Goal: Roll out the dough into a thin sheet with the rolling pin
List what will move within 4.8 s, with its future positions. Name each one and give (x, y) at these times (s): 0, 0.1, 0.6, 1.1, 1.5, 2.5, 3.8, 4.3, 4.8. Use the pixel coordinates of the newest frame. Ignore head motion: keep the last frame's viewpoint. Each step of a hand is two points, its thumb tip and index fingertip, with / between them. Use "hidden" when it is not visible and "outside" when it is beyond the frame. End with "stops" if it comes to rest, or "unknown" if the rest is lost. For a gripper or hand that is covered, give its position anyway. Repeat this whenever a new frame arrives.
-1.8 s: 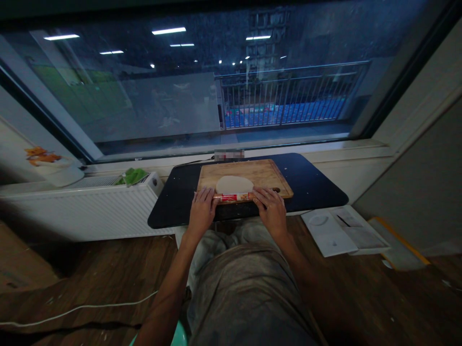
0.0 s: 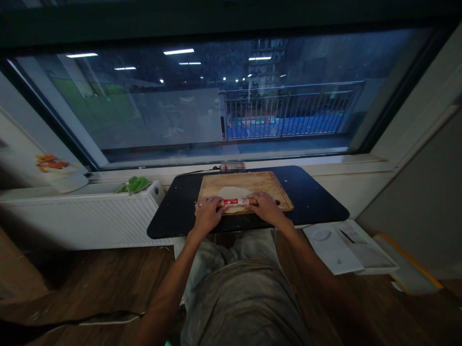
wooden rolling pin with red label: (235, 202) (235, 200) (236, 190) (236, 197) (237, 202) (238, 204) (238, 205) (237, 199) (239, 205)
left hand: (225, 205)/(223, 200) (225, 204)/(223, 198) (228, 193)/(227, 188) (215, 199)/(224, 194) (218, 203)/(223, 198) (219, 207)/(225, 201) (221, 203)/(223, 203) (219, 192)/(220, 188) (222, 201)/(221, 198)
right hand: (246, 204)/(246, 197) (246, 202)/(246, 196) (248, 193)/(248, 187) (254, 194)/(250, 192) (257, 201)/(249, 197) (260, 203)/(251, 199) (255, 200)/(251, 196) (251, 188)/(250, 189) (256, 196)/(253, 191)

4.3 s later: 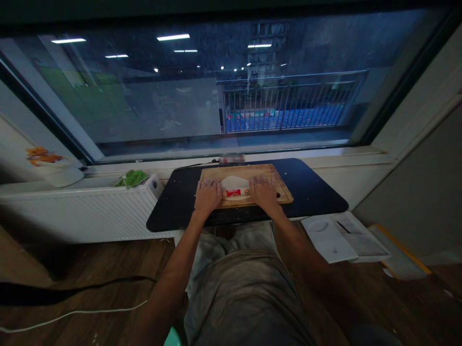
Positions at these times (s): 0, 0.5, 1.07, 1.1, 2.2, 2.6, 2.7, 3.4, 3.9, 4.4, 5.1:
left hand: (219, 186)/(219, 182) (221, 195)/(220, 191) (220, 187)/(219, 187) (220, 187)/(219, 188) (222, 187)/(221, 188) (223, 186)/(220, 188) (223, 186)/(220, 188) (224, 187)/(222, 189) (226, 188)/(225, 189) stops

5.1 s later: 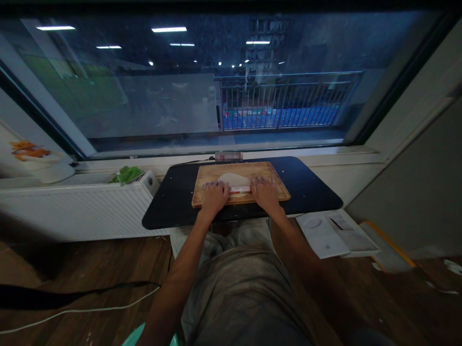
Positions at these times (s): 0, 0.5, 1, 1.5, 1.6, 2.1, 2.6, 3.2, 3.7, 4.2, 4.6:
left hand: (226, 185)/(223, 188) (226, 184)/(223, 188) (226, 185)/(224, 188) (226, 185)/(225, 189) (227, 185)/(226, 188) (226, 178)/(226, 179) (221, 183)/(223, 182) (218, 176)/(222, 177) (214, 184)/(217, 181) (217, 179)/(219, 177) (214, 184)/(215, 182)

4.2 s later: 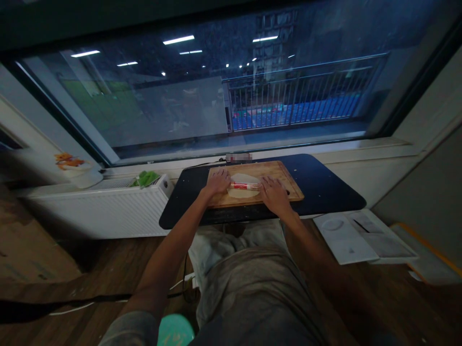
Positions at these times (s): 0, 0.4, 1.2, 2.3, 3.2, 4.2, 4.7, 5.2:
left hand: (228, 179)/(230, 178) (225, 184)/(226, 183) (226, 186)/(229, 182) (216, 174)/(222, 170) (222, 176)/(227, 172) (226, 180)/(229, 174) (227, 181)/(229, 180) (226, 186)/(226, 181)
right hand: (260, 184)/(258, 179) (264, 183)/(260, 182) (248, 181)/(252, 182) (231, 173)/(233, 167) (235, 177)/(235, 170) unknown

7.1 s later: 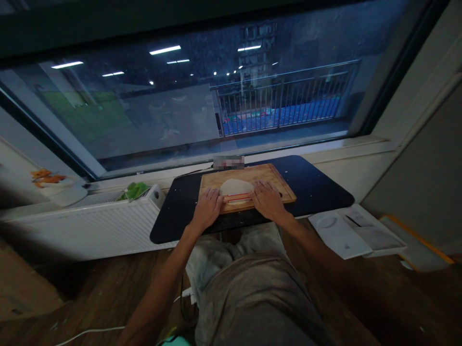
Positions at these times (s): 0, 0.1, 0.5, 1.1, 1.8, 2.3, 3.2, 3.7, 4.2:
wooden rolling pin with red label: (239, 197) (239, 199) (238, 201) (238, 201) (247, 174) (248, 172) (246, 176) (238, 189) (236, 191)
left hand: (221, 198)/(221, 193) (221, 199)/(222, 195) (221, 202)/(220, 194) (219, 204)/(220, 195) (227, 184)/(223, 180) (235, 182)/(228, 179) (223, 189)/(218, 190) (216, 182)/(216, 183) unknown
right hand: (251, 192)/(252, 183) (251, 193)/(251, 184) (251, 199)/(252, 185) (255, 201)/(249, 190) (257, 181)/(256, 174) (259, 182)/(256, 174) (259, 183)/(255, 175) (248, 185)/(243, 182) (246, 180)/(243, 176)

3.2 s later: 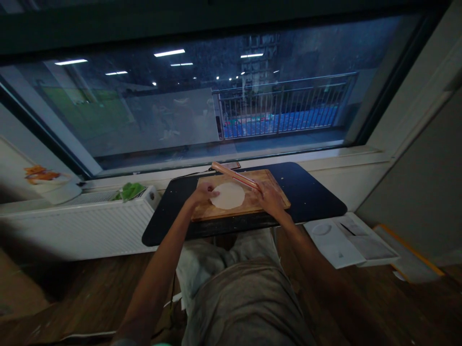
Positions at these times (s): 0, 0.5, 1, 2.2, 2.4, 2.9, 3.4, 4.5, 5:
wooden rolling pin with red label: (242, 180) (234, 193) (232, 194) (232, 197) (231, 203) (230, 197) (231, 202) (231, 197) (233, 202)
left hand: (219, 192)/(214, 193) (212, 185)/(213, 186) unknown
right hand: (254, 188)/(252, 180) (243, 189)/(239, 186) (242, 184)/(240, 179) (242, 187)/(242, 184) (245, 192)/(246, 187) (242, 185)/(244, 186) (245, 194)/(247, 194) (242, 184)/(244, 186) (246, 199)/(246, 192)

